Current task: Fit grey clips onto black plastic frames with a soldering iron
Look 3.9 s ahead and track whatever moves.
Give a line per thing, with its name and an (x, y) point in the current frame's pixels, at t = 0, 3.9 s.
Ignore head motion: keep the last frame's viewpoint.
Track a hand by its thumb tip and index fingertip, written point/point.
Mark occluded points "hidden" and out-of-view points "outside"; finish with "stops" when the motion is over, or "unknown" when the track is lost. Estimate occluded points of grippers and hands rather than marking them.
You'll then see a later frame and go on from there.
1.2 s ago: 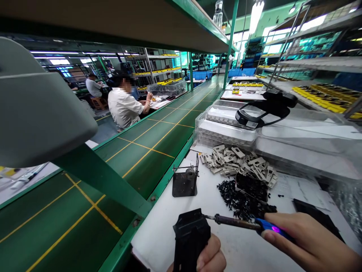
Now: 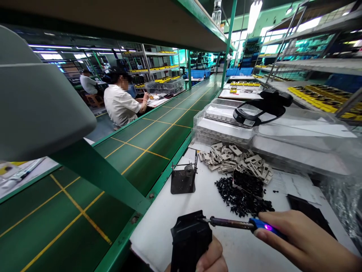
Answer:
blue-handled soldering iron: (252, 224) (304, 232)
black plastic frame: (190, 244) (270, 251)
left hand: (202, 260)/outside (259, 229)/(256, 216)
right hand: (252, 232)/(269, 245) (286, 234)/(288, 257)

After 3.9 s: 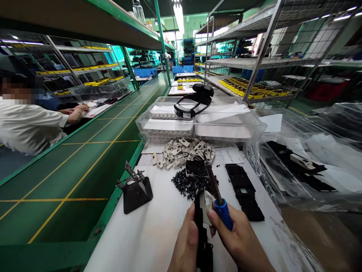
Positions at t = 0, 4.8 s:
black plastic frame: (202, 233) (145, 255)
left hand: (191, 219)/(197, 203) (160, 230)/(141, 236)

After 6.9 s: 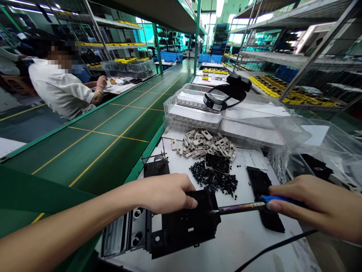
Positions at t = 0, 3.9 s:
black plastic frame: (184, 224) (185, 233)
left hand: (197, 207)/(182, 207) (202, 210)/(189, 213)

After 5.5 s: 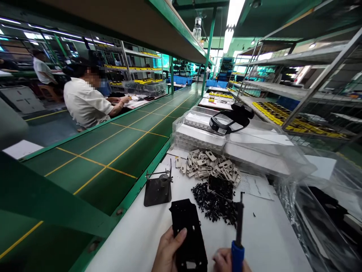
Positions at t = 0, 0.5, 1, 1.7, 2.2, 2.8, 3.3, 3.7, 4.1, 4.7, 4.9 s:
blue-handled soldering iron: hidden (216, 202) (234, 199) (243, 226) (253, 235) (244, 235) (250, 243) (246, 237) (240, 233) (261, 221) (250, 215)
black plastic frame: (188, 236) (166, 246) (185, 240) (207, 261) (214, 270) (212, 252) (217, 255) (227, 259) (230, 256) (229, 261) (225, 255)
left hand: (189, 224)/(193, 222) (163, 233)/(166, 232) (184, 227)/(191, 234) (209, 248)/(213, 238) (216, 255)/(212, 227) (218, 251)/(220, 225) (226, 254)/(227, 231) (233, 236)/(230, 256) (231, 225)/(228, 247) (229, 232)/(231, 258) (223, 227)/(230, 254)

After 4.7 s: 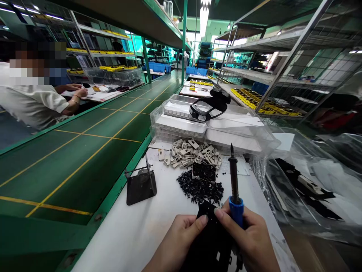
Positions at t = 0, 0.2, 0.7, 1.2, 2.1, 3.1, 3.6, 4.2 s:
blue-handled soldering iron: (236, 199) (226, 196) (230, 189) (215, 213) (216, 214) (217, 215) stops
black plastic frame: (209, 242) (206, 237) (175, 226) (147, 247) (155, 245) stops
left hand: (209, 215)/(212, 238) (203, 212)/(211, 234) (183, 198)/(177, 221) (165, 248)/outside (174, 251)/outside (170, 247)/outside (166, 247)/outside (172, 251)/outside
right hand: (218, 211)/(222, 224) (214, 206)/(217, 222) (223, 196)/(219, 203) (215, 220)/(228, 225) (215, 220)/(228, 225) (217, 221)/(230, 226) (218, 222)/(232, 228) (218, 222)/(233, 228)

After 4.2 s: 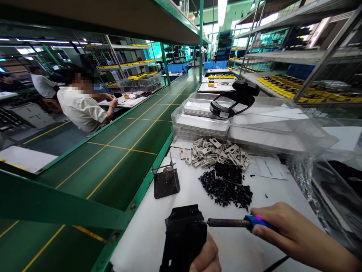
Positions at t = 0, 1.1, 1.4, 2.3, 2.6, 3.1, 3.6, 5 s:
blue-handled soldering iron: (248, 223) (229, 167) (226, 165) (254, 184) (257, 194) (243, 195) (234, 202) (221, 201)
black plastic frame: (184, 240) (188, 227) (190, 229) (201, 224) (217, 223) (216, 228) (222, 236) (211, 232)
left hand: (200, 248)/outside (183, 209)/(185, 208) (187, 219)/(175, 201) (197, 215)/(199, 195) (214, 211)/(226, 208) (216, 213)/(220, 205) (219, 216)/(219, 209) (200, 214)/(206, 206)
right hand: (248, 227)/(267, 238) (228, 171)/(230, 175) (223, 170)/(228, 173) (243, 188)/(244, 192) (235, 201)/(233, 206) (223, 203)/(224, 206) (222, 207)/(223, 212) (211, 204)/(211, 209)

